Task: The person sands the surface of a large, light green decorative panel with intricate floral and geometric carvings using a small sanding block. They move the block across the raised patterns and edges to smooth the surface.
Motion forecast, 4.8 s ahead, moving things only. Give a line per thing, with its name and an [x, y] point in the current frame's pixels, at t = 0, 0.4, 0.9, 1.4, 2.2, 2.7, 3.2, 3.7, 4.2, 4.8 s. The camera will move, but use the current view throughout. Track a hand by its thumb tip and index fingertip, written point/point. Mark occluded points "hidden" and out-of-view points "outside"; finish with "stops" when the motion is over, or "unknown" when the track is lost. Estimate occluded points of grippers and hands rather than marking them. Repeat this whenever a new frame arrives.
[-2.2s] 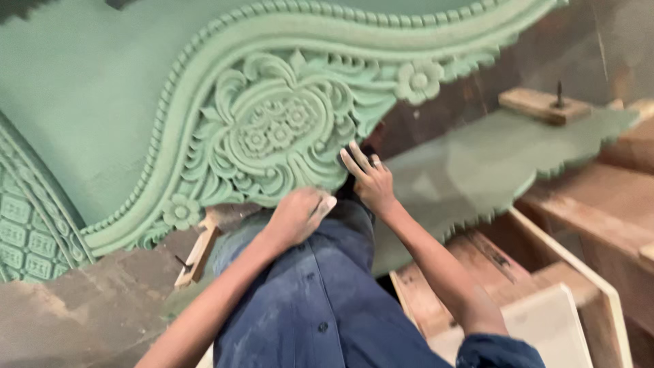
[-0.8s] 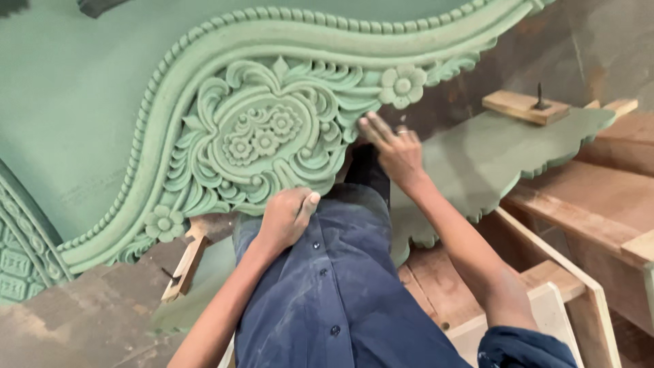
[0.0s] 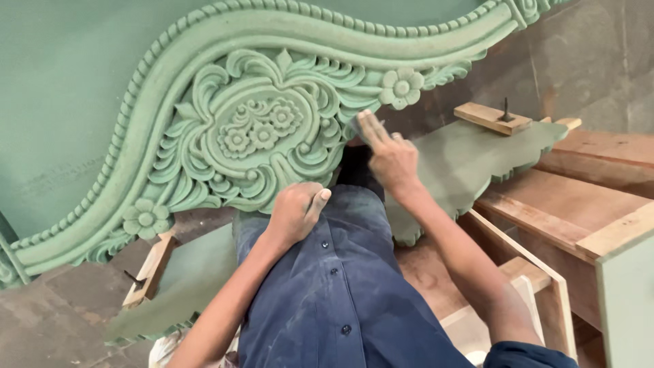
gray sandpaper piece: [360, 126] [358, 123] [381, 104] [347, 110] [338, 109] [383, 96] [369, 81] [383, 69] [360, 68] [380, 68]
left hand: [328, 191]/[314, 202] [316, 189]/[311, 194] [321, 182]/[311, 190] [311, 172]/[302, 186] [327, 129]/[325, 133] [383, 91]/[368, 102] [369, 86]/[361, 75] [373, 78]/[371, 57] [369, 101]/[388, 73] [389, 113]/[399, 80]
right hand: [368, 147]/[349, 113] [366, 150]/[349, 109] [390, 136]/[379, 90] [363, 137]/[364, 96] [348, 146]/[346, 103] [366, 127]/[392, 92] [401, 112]/[419, 96] [409, 65]/[450, 68] [426, 82]/[443, 65] [452, 103]/[444, 89]

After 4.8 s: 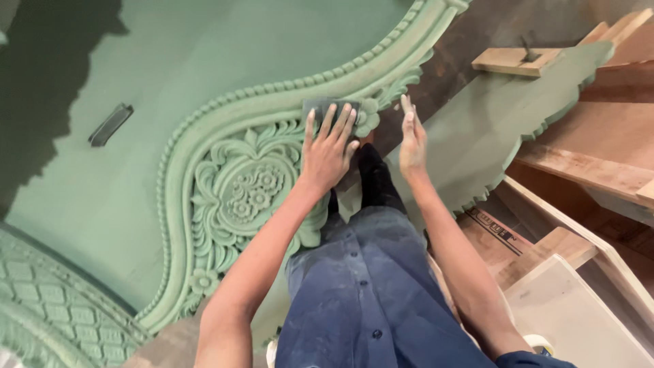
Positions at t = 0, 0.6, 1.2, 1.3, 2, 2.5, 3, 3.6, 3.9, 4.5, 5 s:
gray sandpaper piece: [329, 113] [345, 119] [368, 101] [365, 122] [369, 128] [384, 146] [383, 137] [382, 137] [390, 119] [387, 122] [392, 111]
small folded dark sandpaper: hidden hidden hidden hidden [441, 124] [442, 146] [333, 185] [341, 172] [347, 166] [344, 170] [337, 166]
left hand: [353, 148]/[350, 117] [372, 146]/[365, 113] [376, 142]/[368, 112] [381, 141]/[373, 109] [381, 148]/[382, 120] [378, 157]/[375, 145] [340, 172]/[341, 172] [348, 163]/[349, 162] [353, 158]/[351, 151] [348, 159]/[346, 154] [343, 158]/[340, 152]
right hand: [410, 116]/[404, 99] [446, 137]/[435, 124] [431, 121]/[420, 113] [436, 114]/[428, 103] [426, 120]/[422, 108] [432, 148]/[428, 135] [374, 152]/[355, 128] [365, 162]/[350, 133] [369, 142]/[356, 110] [375, 140]/[352, 115] [399, 116]/[391, 102]

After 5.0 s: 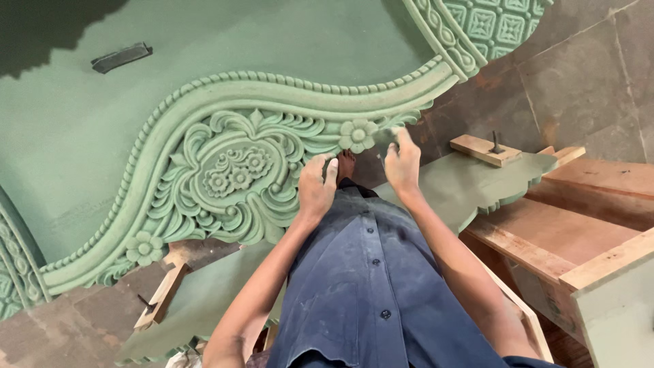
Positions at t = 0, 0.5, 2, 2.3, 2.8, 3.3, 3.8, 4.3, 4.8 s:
gray sandpaper piece: [386, 139] [379, 136] hidden hidden [376, 151] hidden hidden hidden [377, 147]
small folded dark sandpaper: [326, 168] [319, 159] [326, 160] [351, 180] [365, 166] [352, 157] [356, 158] [359, 159] [363, 160]
left hand: [334, 162]/[332, 157] [326, 153]/[325, 149] [327, 147]/[325, 147] [348, 169]/[346, 167] [362, 159]/[358, 154] [355, 148]/[356, 164] [351, 148]/[342, 142] [351, 140]/[346, 144] [361, 150]/[368, 160]
right hand: [391, 146]/[388, 131] [368, 136]/[385, 133] [365, 127]/[362, 121] [358, 131]/[358, 126] [357, 144]/[358, 144] [369, 110]/[367, 108] [363, 114]/[366, 111] [366, 121]/[366, 115] [396, 157]/[372, 145]

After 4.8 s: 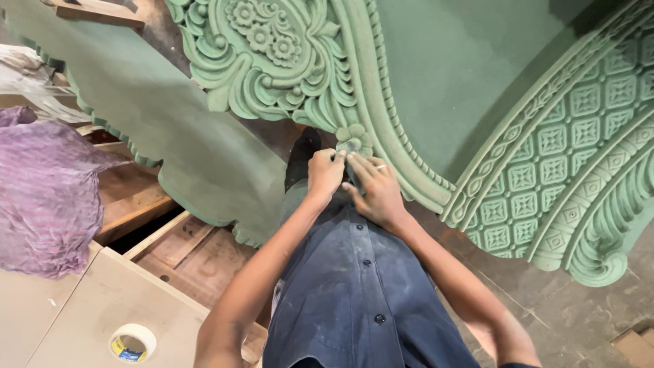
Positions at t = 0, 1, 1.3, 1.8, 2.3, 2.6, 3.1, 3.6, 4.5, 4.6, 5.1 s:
gray sandpaper piece: [352, 164] [375, 162] [350, 154] [372, 163] [392, 138] [388, 148] [363, 150] [375, 159] [389, 167] [384, 148] [374, 126]
small folded dark sandpaper: [333, 157] [315, 162] [310, 159] [318, 161] [333, 163] [333, 161] [329, 159] [328, 162] hidden hidden hidden
left hand: [342, 151]/[336, 163] [322, 150]/[324, 157] [318, 148]/[320, 155] [324, 150]/[326, 151] [340, 155]/[338, 150] [340, 153]/[338, 148] [336, 158]/[329, 145] [334, 156]/[326, 145] [366, 188]/[355, 156] [366, 186]/[352, 152] [347, 167]/[331, 133]
right hand: [349, 186]/[351, 157] [368, 176]/[354, 154] [345, 169]/[335, 147] [362, 175]/[347, 152] [381, 162]/[375, 132] [354, 163]/[363, 130] [344, 169]/[341, 140] [347, 175]/[346, 146] [359, 180]/[359, 146] [357, 166]/[357, 133] [345, 153]/[350, 114]

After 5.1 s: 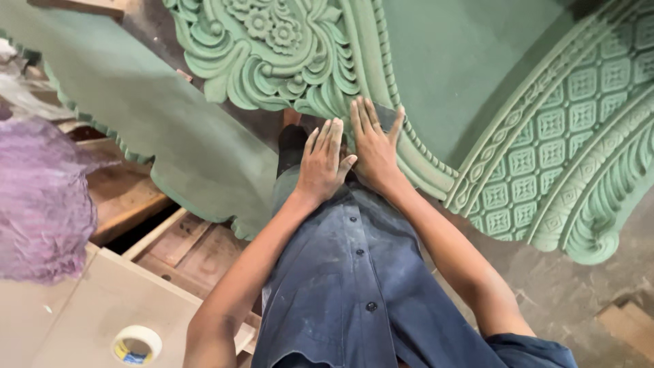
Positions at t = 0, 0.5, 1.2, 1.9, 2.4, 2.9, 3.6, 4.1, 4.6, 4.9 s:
gray sandpaper piece: [380, 118] [373, 139] [353, 140] [374, 164] [379, 173] [370, 174] [393, 185] [345, 174] [348, 168] [372, 162]
left hand: [355, 159]/[338, 124] [311, 144]/[321, 113] [287, 130]/[303, 104] [287, 128]/[304, 104] [328, 150]/[352, 135] [323, 148]/[348, 136] stops
right hand: [350, 145]/[356, 105] [335, 154]/[349, 115] [311, 132]/[337, 97] [332, 158]/[371, 127] [349, 164]/[384, 151] [346, 161]/[375, 148] [375, 183]/[408, 165] [337, 186]/[360, 166] [336, 187]/[359, 171] [356, 178]/[383, 163]

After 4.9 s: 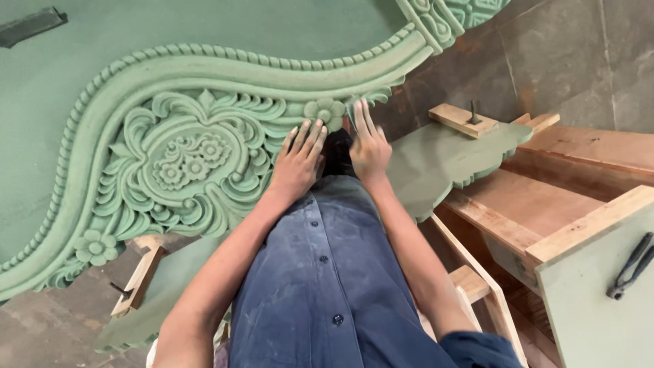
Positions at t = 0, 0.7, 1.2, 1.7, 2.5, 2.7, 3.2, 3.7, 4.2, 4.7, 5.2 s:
gray sandpaper piece: [355, 114] [380, 150] [375, 112] [364, 111] [377, 102] [378, 103] [374, 119] [358, 92] [383, 87] hidden hidden
left hand: [320, 158]/[324, 129] [320, 157]/[324, 128] [320, 154]/[324, 127] [321, 155]/[323, 128] [322, 154]/[325, 128] [322, 154]/[324, 127] [346, 155]/[333, 128] [363, 98]/[350, 106] [366, 89]/[370, 86] [353, 97]/[354, 99] [360, 89]/[362, 91]
right hand: [364, 136]/[360, 105] [380, 158]/[383, 133] [366, 123]/[372, 100] [361, 129]/[354, 104] [371, 121]/[379, 86] [383, 132]/[386, 102] [377, 148]/[383, 112] [370, 158]/[394, 125] [404, 162]/[425, 138] [431, 173]/[455, 157] [423, 169]/[446, 154]

